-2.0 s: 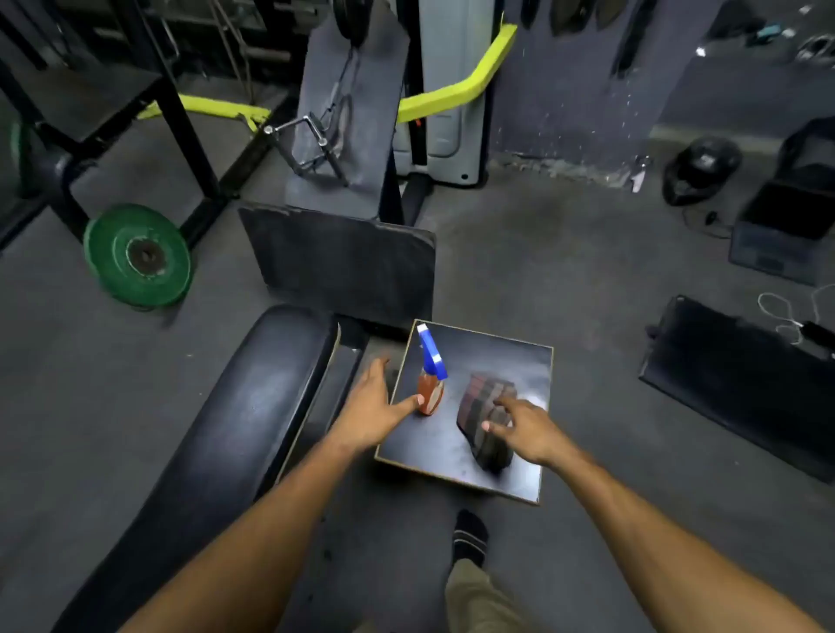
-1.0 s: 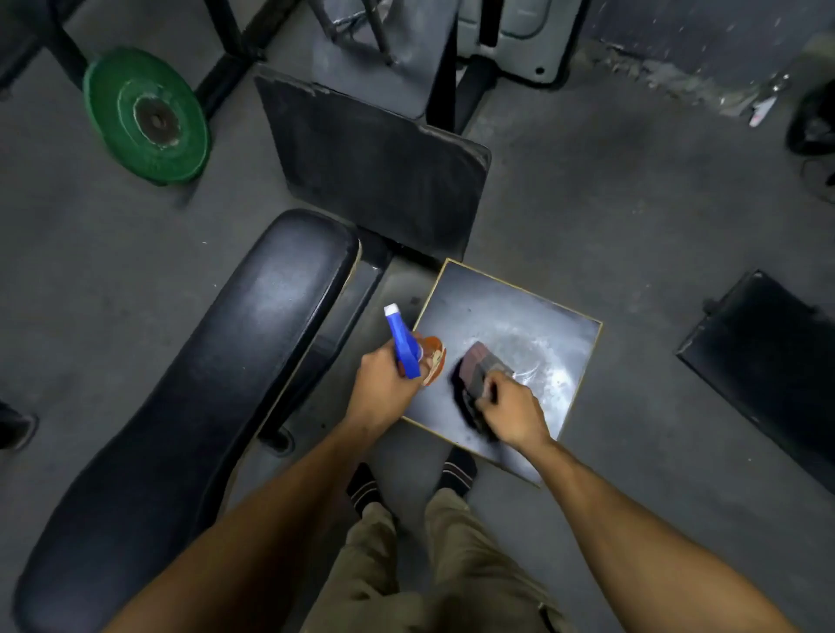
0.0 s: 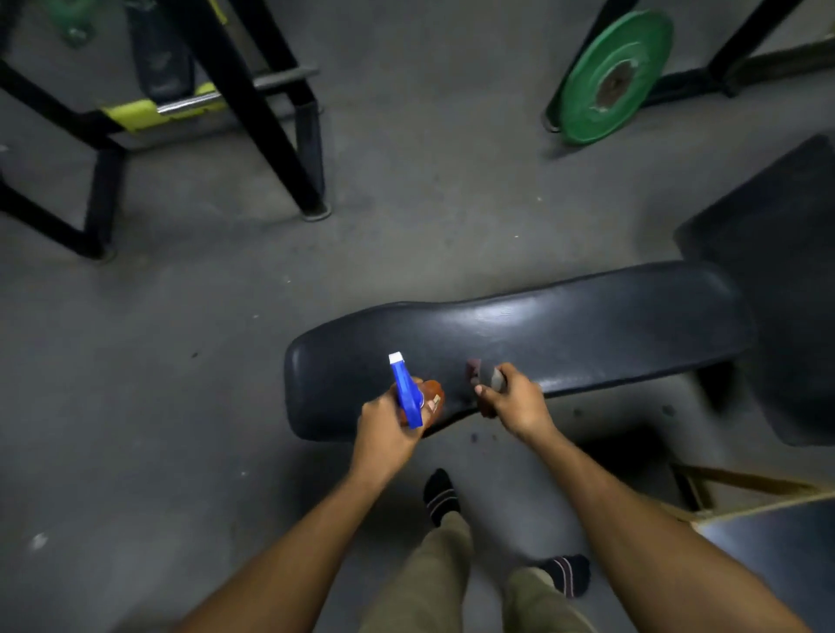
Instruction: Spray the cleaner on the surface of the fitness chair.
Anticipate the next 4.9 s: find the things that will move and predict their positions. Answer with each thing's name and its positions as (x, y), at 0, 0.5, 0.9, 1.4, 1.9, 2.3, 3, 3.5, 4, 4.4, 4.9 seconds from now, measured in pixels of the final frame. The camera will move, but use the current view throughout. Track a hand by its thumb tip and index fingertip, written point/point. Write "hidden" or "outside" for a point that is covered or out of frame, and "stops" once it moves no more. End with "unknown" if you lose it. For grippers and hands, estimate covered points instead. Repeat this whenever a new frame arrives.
orange spray bottle with blue nozzle: (416, 397) (348, 385) (423, 370) (661, 399) outside (788, 384) (713, 358) (686, 372) (675, 376) (641, 395) (611, 397)
folded plaid cloth: (487, 385) (425, 367) (459, 375) stops
left hand: (435, 401)/(419, 396) (366, 388)/(359, 381) (439, 374)/(428, 374) (694, 406)/(677, 367) (796, 362)/(764, 348) (729, 320)/(707, 300) (670, 331)/(669, 301) (659, 329)/(661, 300) (611, 332)/(616, 299) (602, 339)/(607, 305) (572, 346)/(576, 308)
right hand: (479, 388)/(497, 392) (431, 373)/(425, 367) (428, 418)/(426, 346) (644, 382)/(634, 353) outside (781, 350)/(805, 339) (716, 331)/(719, 337) (679, 346)/(689, 352) (688, 349)/(692, 355) (638, 368)/(651, 374) (598, 368)/(610, 371)

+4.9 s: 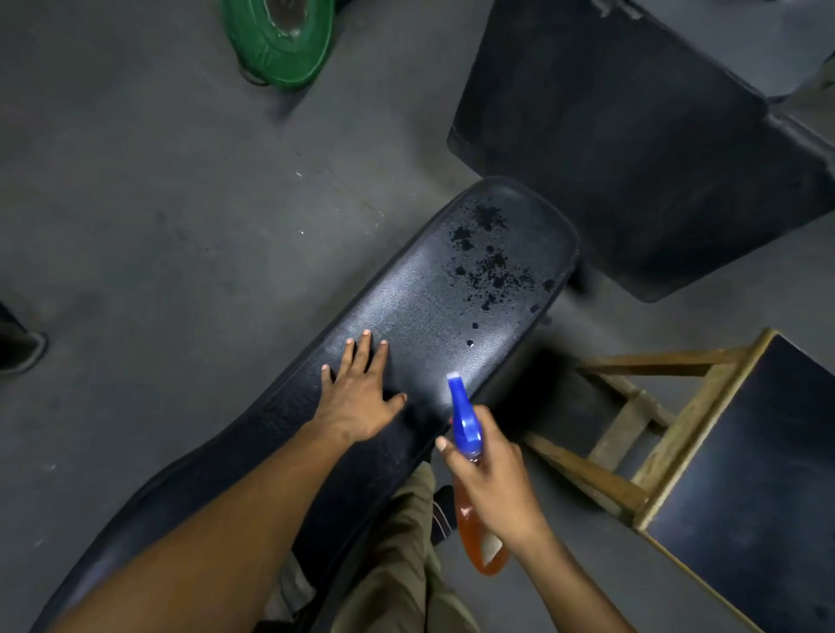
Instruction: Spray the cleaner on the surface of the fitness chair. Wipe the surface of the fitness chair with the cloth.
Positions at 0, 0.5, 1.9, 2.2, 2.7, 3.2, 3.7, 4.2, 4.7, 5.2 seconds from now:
orange spray bottle with blue nozzle: (475, 479) (463, 473) (383, 583) (418, 591) (472, 577) (355, 599) outside outside outside outside
left hand: (403, 394)/(381, 336) (403, 417)/(376, 343) (353, 482)/(300, 427) (356, 481)/(301, 429) (390, 472)/(333, 426) (299, 520)/(222, 498) outside outside outside outside
right hand: (439, 440)/(456, 436) (430, 442)/(444, 434) (348, 555)/(360, 548) (386, 568)/(402, 550) (437, 565)/(451, 541) (311, 627)/(314, 571) outside outside outside (255, 624)/(230, 578)

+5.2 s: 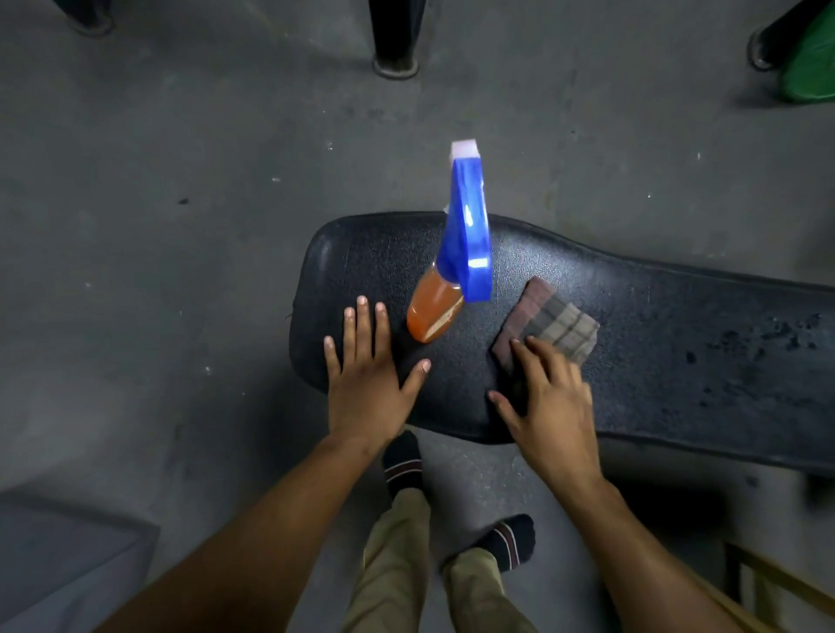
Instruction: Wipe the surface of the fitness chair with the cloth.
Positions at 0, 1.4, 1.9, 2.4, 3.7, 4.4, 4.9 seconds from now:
folded plaid cloth: (548, 337) outside outside outside outside outside outside
left hand: (422, 360)/(375, 308) (831, 403)/(826, 327) outside outside outside outside outside
right hand: (496, 394)/(517, 345) outside outside outside outside outside outside

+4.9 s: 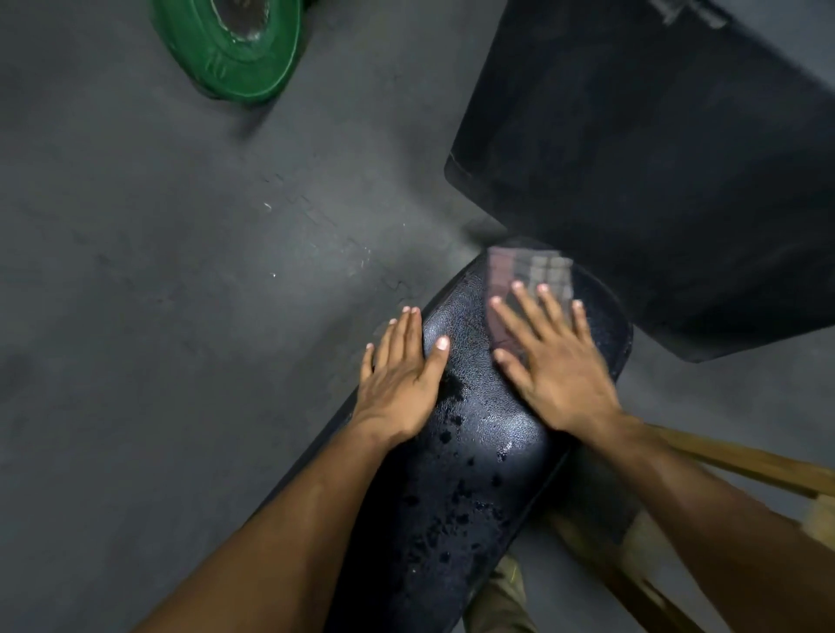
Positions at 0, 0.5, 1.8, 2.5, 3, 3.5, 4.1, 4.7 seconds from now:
folded plaid cloth: (530, 303) (474, 353) (539, 425) (514, 351) (454, 425) (486, 481) (515, 481) (466, 514)
left hand: (441, 340)/(415, 306) (426, 327)/(411, 305) (390, 459)/(325, 416) (365, 450)/(330, 412) (336, 452)/(327, 420) (350, 454)/(333, 415) (352, 471)/(325, 426) (335, 615)/(269, 569)
right hand: (499, 349)/(500, 296) (444, 417)/(445, 358) (518, 497)/(508, 430) (474, 400)/(477, 341) (432, 483)/(424, 420) (462, 557)/(457, 487) (483, 548)/(485, 480) (445, 590)/(435, 518)

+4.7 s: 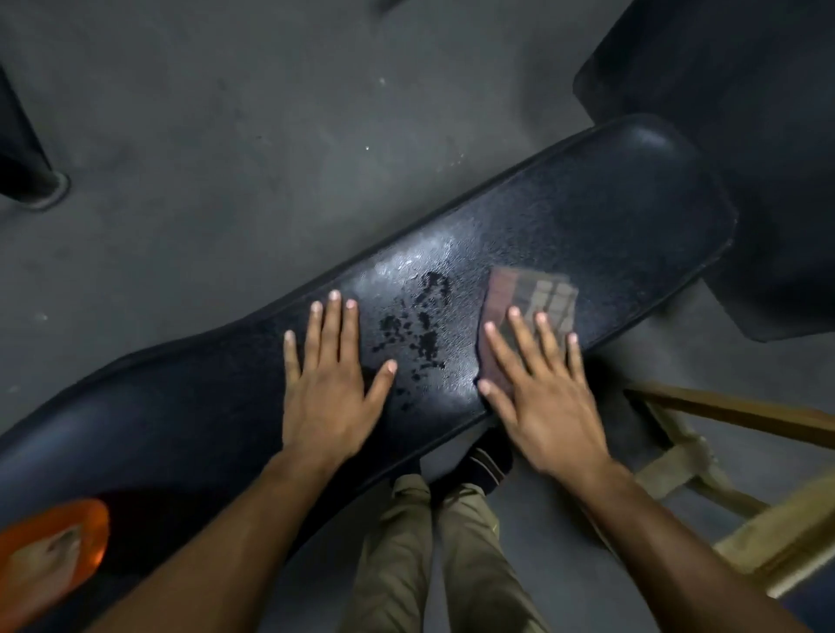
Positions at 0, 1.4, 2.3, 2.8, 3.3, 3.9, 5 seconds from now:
folded plaid cloth: (526, 326) (448, 355) (413, 356) (370, 273) (362, 259) (391, 338) (423, 384)
left hand: (387, 358)/(343, 302) (376, 351)/(344, 298) (374, 349)/(347, 297) (321, 366)/(285, 319) (323, 366)/(282, 318) (320, 366)/(284, 318) (294, 476)/(256, 423)
right hand: (483, 383)/(493, 327) (429, 429)/(418, 370) (394, 443)/(386, 381) (336, 337)/(329, 280) (303, 289)/(309, 253) (349, 416)/(343, 357) (435, 469)/(399, 431)

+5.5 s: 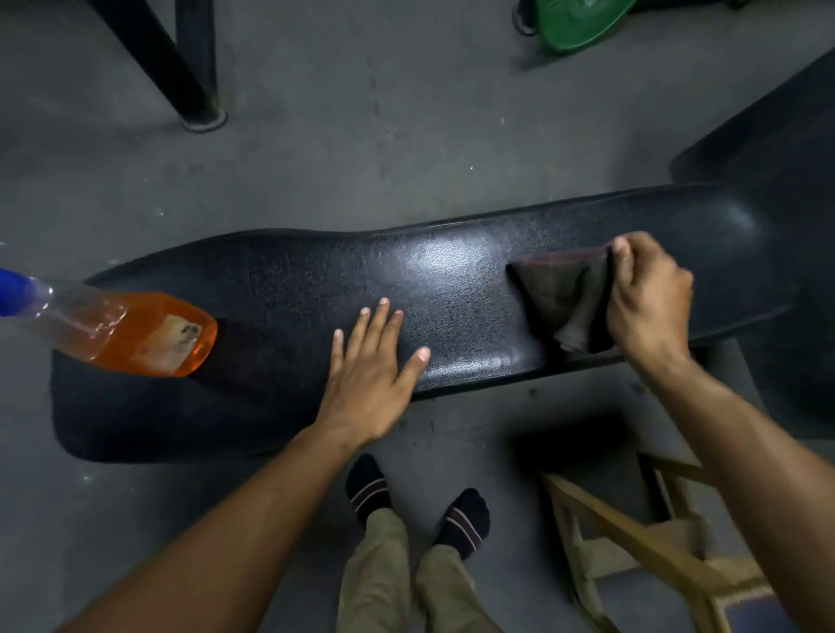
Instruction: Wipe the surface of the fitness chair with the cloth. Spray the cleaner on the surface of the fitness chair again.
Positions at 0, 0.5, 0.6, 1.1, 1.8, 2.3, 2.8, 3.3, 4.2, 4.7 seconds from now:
orange spray bottle with blue nozzle: (102, 326) (102, 326) (102, 326) (102, 326) (102, 326) (101, 292) (318, 396) (507, 522) (486, 482) (506, 452)
folded plaid cloth: (568, 300) (684, 222) (648, 252) (634, 276) stops
left hand: (421, 347)/(396, 305) (534, 325)/(511, 280) (542, 327)/(518, 282) (513, 360)/(492, 311) (264, 466)/(243, 405) (209, 498)/(182, 445) (223, 496)/(197, 436) (335, 445)/(282, 386) (345, 460)/(281, 389) (346, 460)/(280, 389)
right hand: (622, 239)/(610, 259) (704, 208)/(713, 211) (647, 270)/(647, 262) (591, 358)/(593, 327) (247, 392)/(249, 326) outside/(42, 240) (238, 394)/(221, 376) (459, 502)/(459, 499) (440, 469)/(452, 458) (465, 420)/(477, 415)

